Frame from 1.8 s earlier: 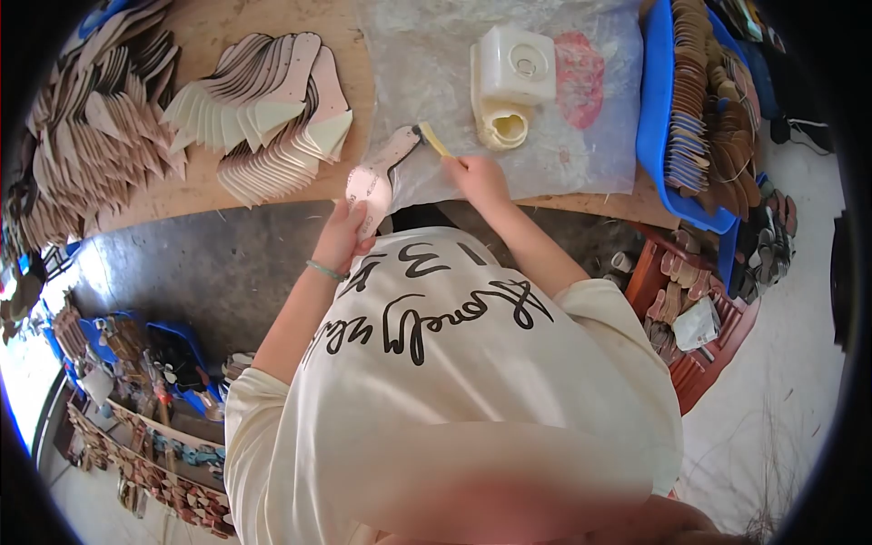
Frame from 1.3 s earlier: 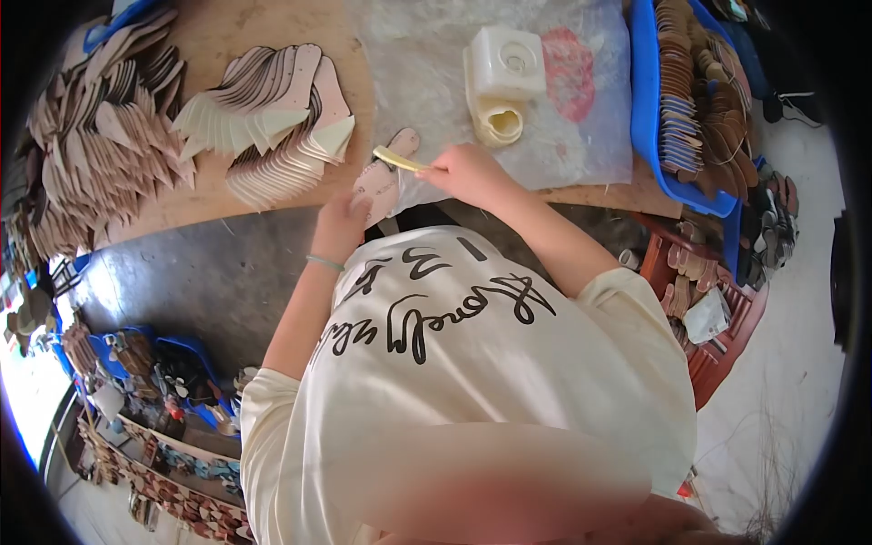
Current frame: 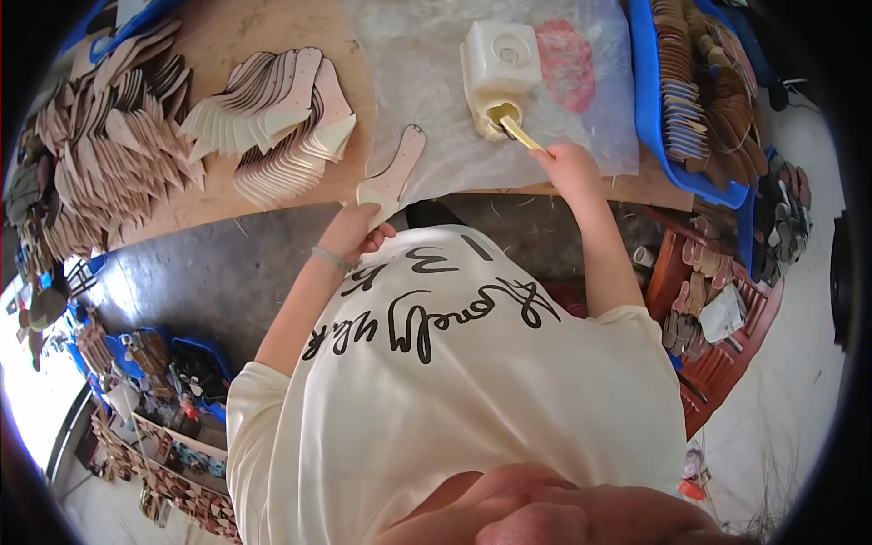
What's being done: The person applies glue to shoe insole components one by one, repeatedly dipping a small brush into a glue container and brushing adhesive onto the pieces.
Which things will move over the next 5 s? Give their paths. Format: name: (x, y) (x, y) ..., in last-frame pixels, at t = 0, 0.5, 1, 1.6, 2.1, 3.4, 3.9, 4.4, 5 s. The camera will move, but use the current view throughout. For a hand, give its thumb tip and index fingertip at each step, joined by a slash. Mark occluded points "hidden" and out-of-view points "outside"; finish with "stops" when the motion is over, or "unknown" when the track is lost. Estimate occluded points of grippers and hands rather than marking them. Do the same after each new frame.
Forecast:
yellow-handled glue brush: (523, 136) (429, 204) (437, 174) (448, 149) (419, 144) (522, 85) (446, 76) (453, 98) (415, 59)
pink insole with cream toe: (392, 177) (396, 174) (397, 177) (396, 179) (395, 178) (98, 179) (79, 156) hidden hidden
left hand: (376, 205)/(385, 213) (371, 195)/(372, 203) (372, 200)/(373, 209) (368, 204)/(370, 211) (370, 204)/(373, 209) (115, 234)/(120, 236) (88, 164)/(77, 168) (167, 197)/(174, 185) (297, 112)/(295, 105)
right hand: (534, 154)/(552, 168) (450, 217)/(454, 221) (455, 189)/(467, 199) (458, 166)/(472, 175) (431, 161)/(447, 166) (534, 119)/(523, 134) (453, 117)/(451, 134) (459, 144)/(455, 155) (439, 101)/(439, 118)

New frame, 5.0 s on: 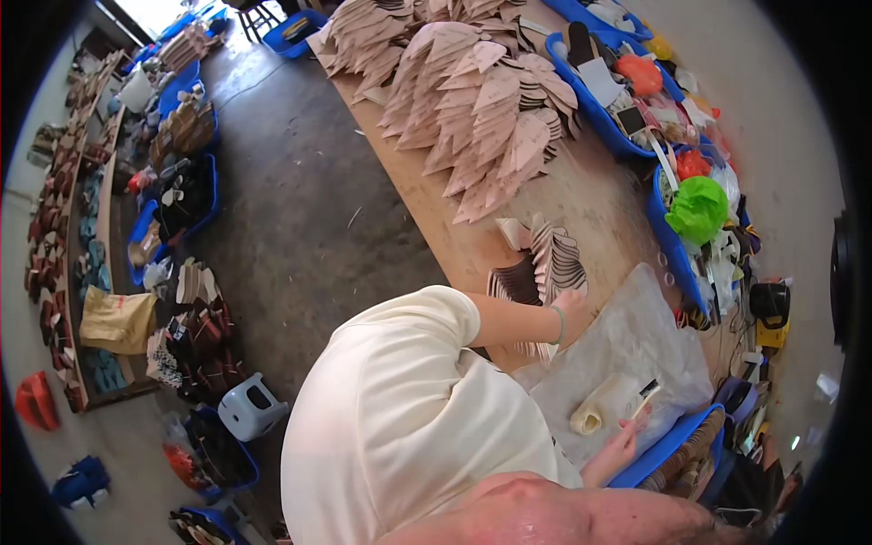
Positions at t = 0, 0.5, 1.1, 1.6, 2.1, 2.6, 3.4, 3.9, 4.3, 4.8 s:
yellow-handled glue brush: (643, 405) (623, 444) (594, 445) (600, 435) (589, 448) (559, 440) (550, 416) (556, 407) (568, 419) (596, 433)
pink insole with cream toe: (572, 300) (566, 314) (562, 362) (553, 398) (543, 401) (537, 395) (531, 391) (524, 391) (533, 395) (545, 390)
left hand: (571, 323)/(570, 315) (556, 310)/(556, 297) (584, 382)/(582, 362) (570, 411)/(560, 407) (561, 410)/(552, 412) (548, 403)/(544, 405) (539, 401)/(535, 401) (527, 401)/(520, 394) (535, 404)/(524, 396) (541, 396)/(561, 383)
right hand: (632, 425)/(619, 424) (615, 459)/(603, 459) (595, 458)/(589, 471) (596, 443)/(594, 453) (585, 455)/(581, 465) (556, 453)/(554, 452) (546, 425)/(537, 438) (553, 420)/(547, 432) (566, 433)/(557, 444) (594, 443)/(591, 452)

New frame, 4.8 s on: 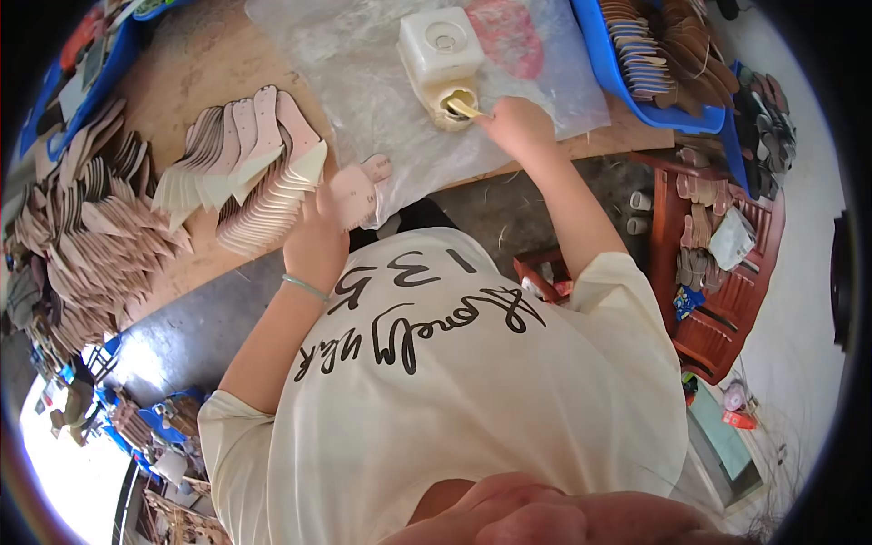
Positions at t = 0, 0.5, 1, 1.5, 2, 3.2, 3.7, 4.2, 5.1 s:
yellow-handled glue brush: (467, 110) (482, 111) (417, 197) (425, 163) (422, 171) (392, 157) (370, 213) (410, 157) (429, 88)
pink insole with cream toe: (354, 191) (358, 193) (370, 190) (373, 188) (375, 197) (372, 205) (375, 197) (370, 196) (85, 227)
left hand: (338, 224)/(322, 194) (334, 225)/(345, 232) (348, 215)/(355, 227) (344, 215)/(349, 231) (351, 228)/(357, 249) (351, 237)/(354, 251) (361, 238)/(368, 250) (361, 239)/(369, 243) (98, 231)/(91, 249)
right hand: (482, 120)/(502, 123) (497, 128)/(517, 134) (445, 203)/(448, 209) (435, 180)/(453, 187) (435, 182)/(454, 188) (409, 167)/(425, 168) (388, 221)/(406, 224) (436, 167)/(445, 173) (452, 117)/(444, 142)

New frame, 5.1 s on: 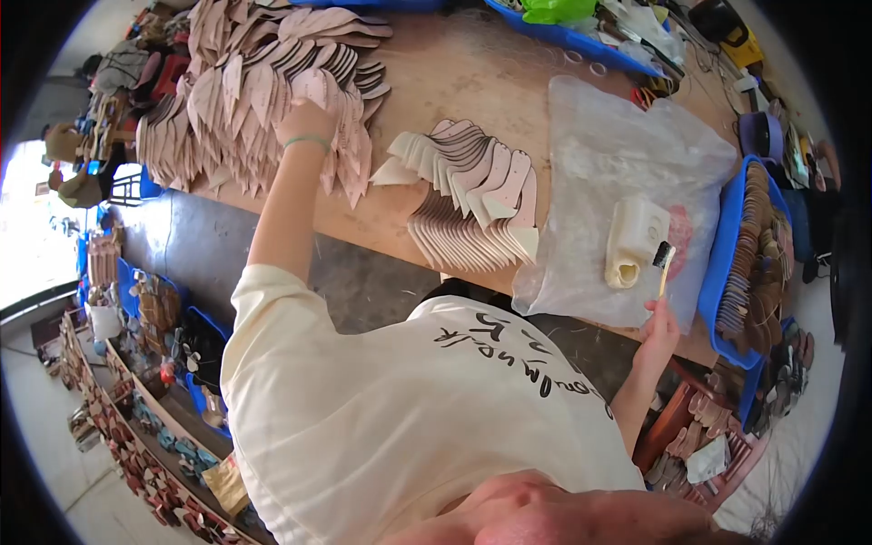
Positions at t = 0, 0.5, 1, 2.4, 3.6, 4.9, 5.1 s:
yellow-handled glue brush: (664, 277) (669, 285) (671, 314) (613, 317) (578, 297) (631, 282) (632, 288)
pink insole with cream toe: hidden hidden (414, 107) (552, 303) (536, 303) (543, 293) (541, 296)
left hand: (328, 109)/(297, 112) (400, 147)/(392, 150) (409, 134)/(403, 121) (544, 308)/(546, 310) (521, 313)/(519, 316) (507, 308)/(513, 286) (513, 308)/(518, 284)
right hand: (665, 300)/(648, 307) (668, 311)/(653, 316) (670, 333)/(659, 338) (616, 337)/(614, 346) (577, 310)/(579, 323) (635, 290)/(646, 301) (638, 297)/(649, 308)

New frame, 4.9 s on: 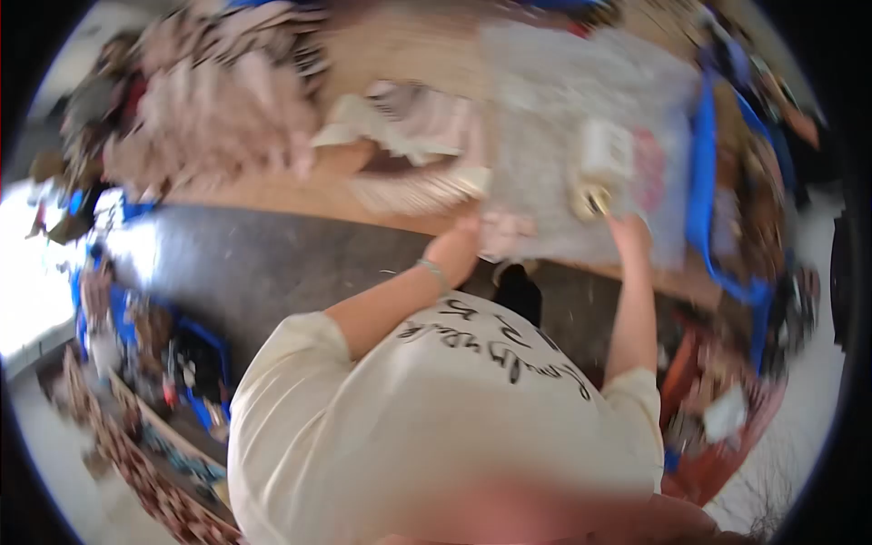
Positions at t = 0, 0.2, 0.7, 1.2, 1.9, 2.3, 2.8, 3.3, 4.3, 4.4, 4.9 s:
yellow-handled glue brush: (601, 208) (603, 213) (605, 220) (527, 264) (551, 238) (553, 216) (512, 239) (562, 234) (594, 222) (599, 222) (606, 224)
pink insole with cream toe: (501, 229) (497, 230) (498, 221) (508, 228) (514, 228) (518, 230) (521, 231) (515, 234) (261, 92) (272, 87) (385, 107)
left hand: (465, 250)/(467, 227) (468, 247)/(469, 220) (479, 248)/(475, 218) (484, 233)/(482, 246) (487, 237)/(489, 252) (492, 242)/(492, 256) (501, 256)/(500, 267) (494, 256)/(492, 266) (205, 158)/(223, 155) (203, 159)/(226, 153) (285, 178)/(312, 172)
right hand: (607, 215)/(623, 228) (610, 221)/(626, 233) (609, 234)/(620, 246) (541, 279)/(539, 290) (553, 252)/(559, 268) (555, 229)/(563, 241) (521, 254)/(530, 275) (560, 253)/(558, 266) (600, 246)/(589, 263) (604, 246)/(592, 263) (606, 250)/(595, 260)

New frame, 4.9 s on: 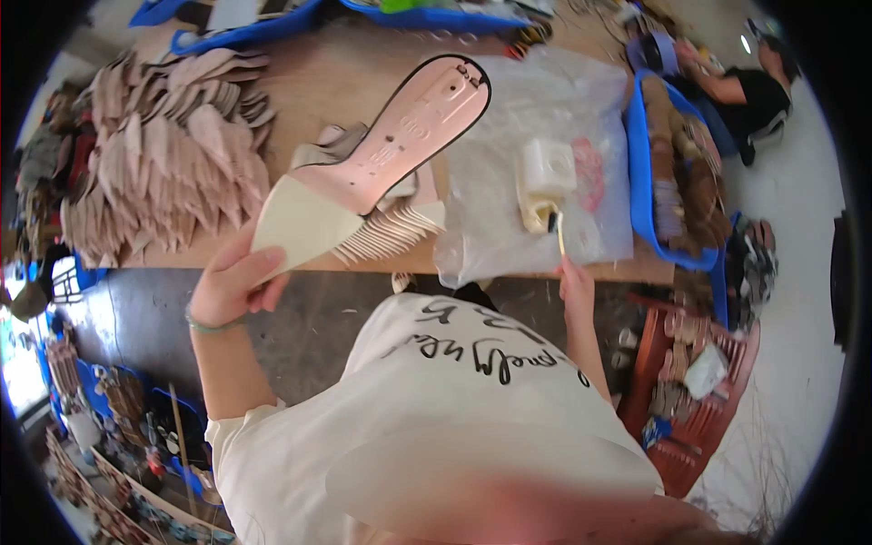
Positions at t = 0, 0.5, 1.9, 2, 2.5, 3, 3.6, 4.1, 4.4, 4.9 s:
yellow-handled glue brush: (561, 237) (528, 256) (586, 253) (598, 248) (577, 228) (574, 225) (582, 249) (575, 249) (579, 253) (587, 243)
pink insole with cream toe: (368, 170) (489, 258) (475, 225) (364, 169) (189, 129) hidden hidden hidden hidden hidden
pink insole with cream toe: (298, 184) (298, 184) (298, 184) (298, 184) (298, 184) (298, 184) (298, 184) (298, 184) (298, 165) (290, 115)
left hand: (282, 251)/(303, 239) (473, 278)/(477, 289) (429, 255)/(426, 284) (332, 220)/(334, 249) (201, 154)/(178, 143) (304, 141)/(304, 162) (304, 153)/(302, 166) (300, 135)/(300, 144) (316, 147)/(321, 161) (292, 129)/(266, 125)
right hand: (565, 260)/(556, 272) (536, 272)/(534, 279) (587, 273)/(576, 276) (599, 267)/(587, 271) (581, 251)/(570, 255) (579, 249)/(568, 252) (582, 274)/(571, 275) (576, 275)/(567, 276) (582, 277)/(571, 279) (590, 270)/(581, 274)

